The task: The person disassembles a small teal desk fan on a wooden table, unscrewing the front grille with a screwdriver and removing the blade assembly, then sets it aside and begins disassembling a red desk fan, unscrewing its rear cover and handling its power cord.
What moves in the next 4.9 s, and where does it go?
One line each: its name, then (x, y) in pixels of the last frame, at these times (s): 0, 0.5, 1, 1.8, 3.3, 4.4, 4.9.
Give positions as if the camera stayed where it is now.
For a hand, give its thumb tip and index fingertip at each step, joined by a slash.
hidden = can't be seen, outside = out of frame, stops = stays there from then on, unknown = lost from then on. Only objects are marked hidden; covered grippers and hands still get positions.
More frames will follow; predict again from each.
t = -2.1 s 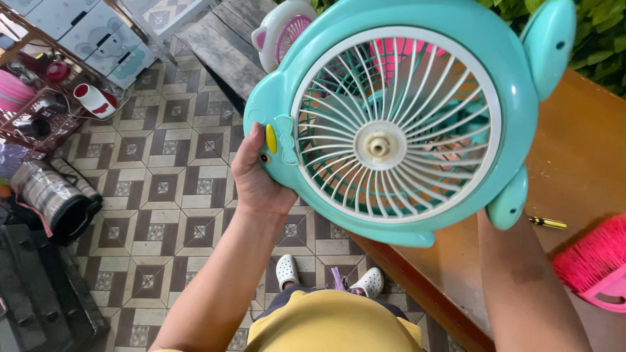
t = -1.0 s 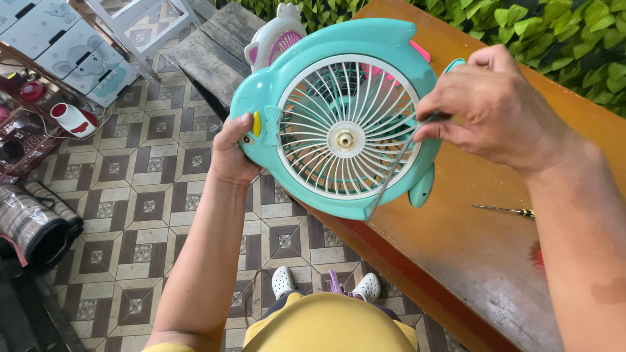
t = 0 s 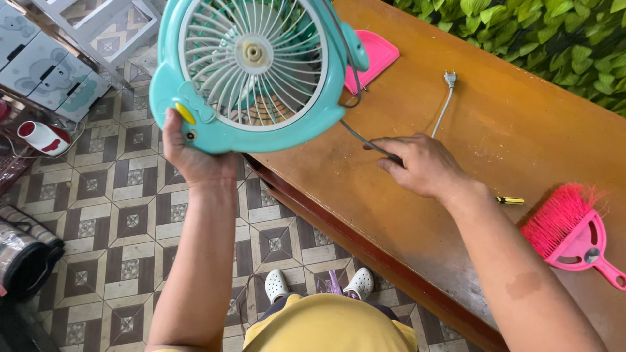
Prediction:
teal penguin desk fan: (254, 61) (279, 126) (295, 126) (215, 81) (226, 53) (215, 36) (212, 29)
left hand: (166, 109)/(185, 85) (180, 136)/(201, 111) (179, 150)/(209, 122) (97, 74)/(112, 66) (194, 31)/(196, 11) (191, 30)/(195, 5) (206, 53)/(208, 35)
right hand: (379, 163)/(371, 144) (390, 77)/(379, 67) (386, 84)/(377, 81) (285, 113)/(271, 112) (232, 64)/(225, 61) (224, 72)/(237, 88) (205, 98)/(217, 90)

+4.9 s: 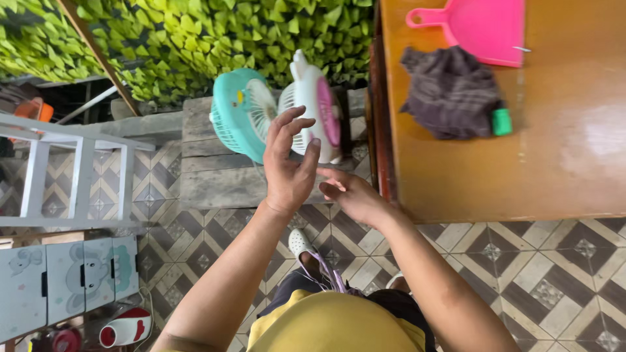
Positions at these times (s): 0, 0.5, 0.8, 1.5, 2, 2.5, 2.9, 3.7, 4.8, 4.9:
stubby green screwdriver: (502, 121) (502, 121) (502, 121) (492, 117) (488, 116) (487, 114) (488, 114) (494, 116) hidden hidden
left hand: (314, 145)/(310, 124) (417, 167)/(418, 151) (442, 151)/(441, 136) (468, 136)/(460, 121) (465, 135)/(458, 123) (464, 135)/(456, 123) (465, 135)/(458, 123) (471, 137)/(465, 125) (475, 78)/(467, 79) (483, 71)/(473, 72)
right hand: (321, 188)/(315, 170) (454, 141)/(447, 130) (501, 99)/(497, 91) (484, 50)/(485, 33) (471, 54)/(473, 50) (456, 65)/(441, 63) (453, 63)/(439, 61) (459, 73)/(458, 66) (517, 104)/(507, 92) (515, 98)/(507, 87)

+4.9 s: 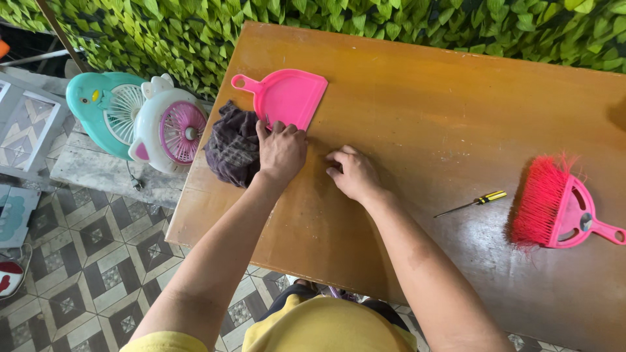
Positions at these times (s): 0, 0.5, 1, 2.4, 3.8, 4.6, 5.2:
red desk fan: hidden outside outside hidden hidden (416, 155) (412, 132)
yellow and black screwdriver: (477, 201) (477, 201) (482, 199) (290, 177) stops
pink hand brush with red bristles: (558, 207) (558, 207) (523, 206) outside stops
left hand: (304, 139)/(300, 138) (332, 125)/(328, 113) (460, 204)/(459, 185) (292, 188)/(277, 180) unknown
right hand: (328, 169)/(326, 158) (351, 177)/(350, 166) (495, 207)/(513, 182) (309, 177)/(304, 158) outside (511, 126)/(520, 90) (466, 173)/(498, 157)

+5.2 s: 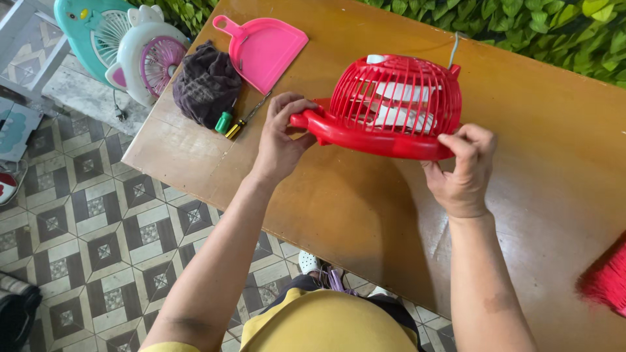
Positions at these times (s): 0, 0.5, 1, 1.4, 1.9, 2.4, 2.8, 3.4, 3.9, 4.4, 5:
red desk fan: (386, 110) (376, 137) (392, 144) (393, 146) (393, 146) (393, 146) (393, 146) (375, 140) (378, 141) (383, 139) (385, 134)
yellow and black screwdriver: (243, 122) (243, 122) (243, 122) (243, 122) (248, 117) (244, 123) (297, 141) (433, 137) (434, 164) (333, 190) hidden
left hand: (319, 140)/(312, 108) (311, 173)/(308, 141) (255, 136)/(246, 126) (241, 117)/(240, 105) (251, 128)/(253, 117) (255, 132)/(247, 123) (304, 151)/(300, 143) (306, 173)/(292, 144) (310, 181)/(308, 136) (333, 176)/(318, 138) (336, 172)/(319, 134)
right hand: (416, 151)/(442, 136) (409, 203)/(413, 193) (319, 184)/(315, 181) (245, 147)/(242, 143) (251, 147)/(247, 142) (255, 158)/(249, 150) (301, 162)/(309, 138) (439, 135)/(433, 126) (441, 154)/(440, 146) (333, 172)/(342, 164) (316, 166)/(326, 161)

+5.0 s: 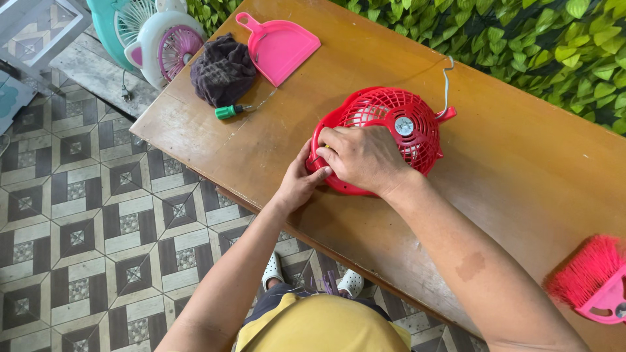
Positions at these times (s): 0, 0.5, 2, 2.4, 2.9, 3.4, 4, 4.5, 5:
yellow and black screwdriver: hidden hidden hidden hidden hidden hidden hidden (311, 151) (357, 125)
left hand: (334, 165)/(321, 131) (332, 165)/(321, 137) (335, 164)/(329, 142) (337, 164)/(330, 141) (338, 165)/(330, 142) (337, 166)/(328, 142) (334, 171)/(324, 139) (315, 171)/(315, 167) (302, 136)/(302, 132)
right hand: (320, 150)/(329, 146) (311, 157)/(296, 130) (319, 162)/(297, 130) (311, 159)/(297, 132) (308, 155)/(297, 131) (315, 156)/(299, 131) (324, 156)/(319, 140) (313, 160)/(309, 143) (354, 127)/(362, 126)

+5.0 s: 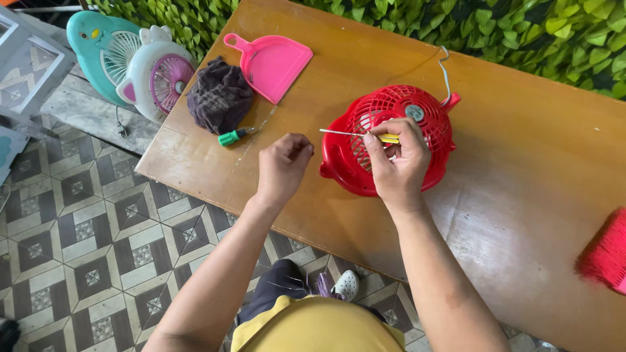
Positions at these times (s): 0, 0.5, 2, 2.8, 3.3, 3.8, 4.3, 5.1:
red desk fan: (389, 139) (389, 139) (401, 146) (398, 143) (391, 145) (395, 143) (389, 142) (394, 136)
yellow and black screwdriver: (372, 137) (323, 111) (500, 169) (467, 150) (462, 156) (356, 145) (355, 128) (355, 107)
left hand: (309, 149)/(307, 145) (266, 88)/(265, 77) (332, 130)/(340, 112) (322, 119)/(341, 110) (311, 102)/(342, 108) (305, 101)/(349, 108) (316, 102)/(352, 114) (342, 148)/(345, 139)
right hand: (365, 136)/(373, 134) (323, 110)/(334, 114) (523, 180)/(513, 176) (479, 162)/(476, 154) (470, 163)/(471, 156) (358, 150)/(368, 149) (343, 119)/(355, 119) (342, 109)/(351, 105)

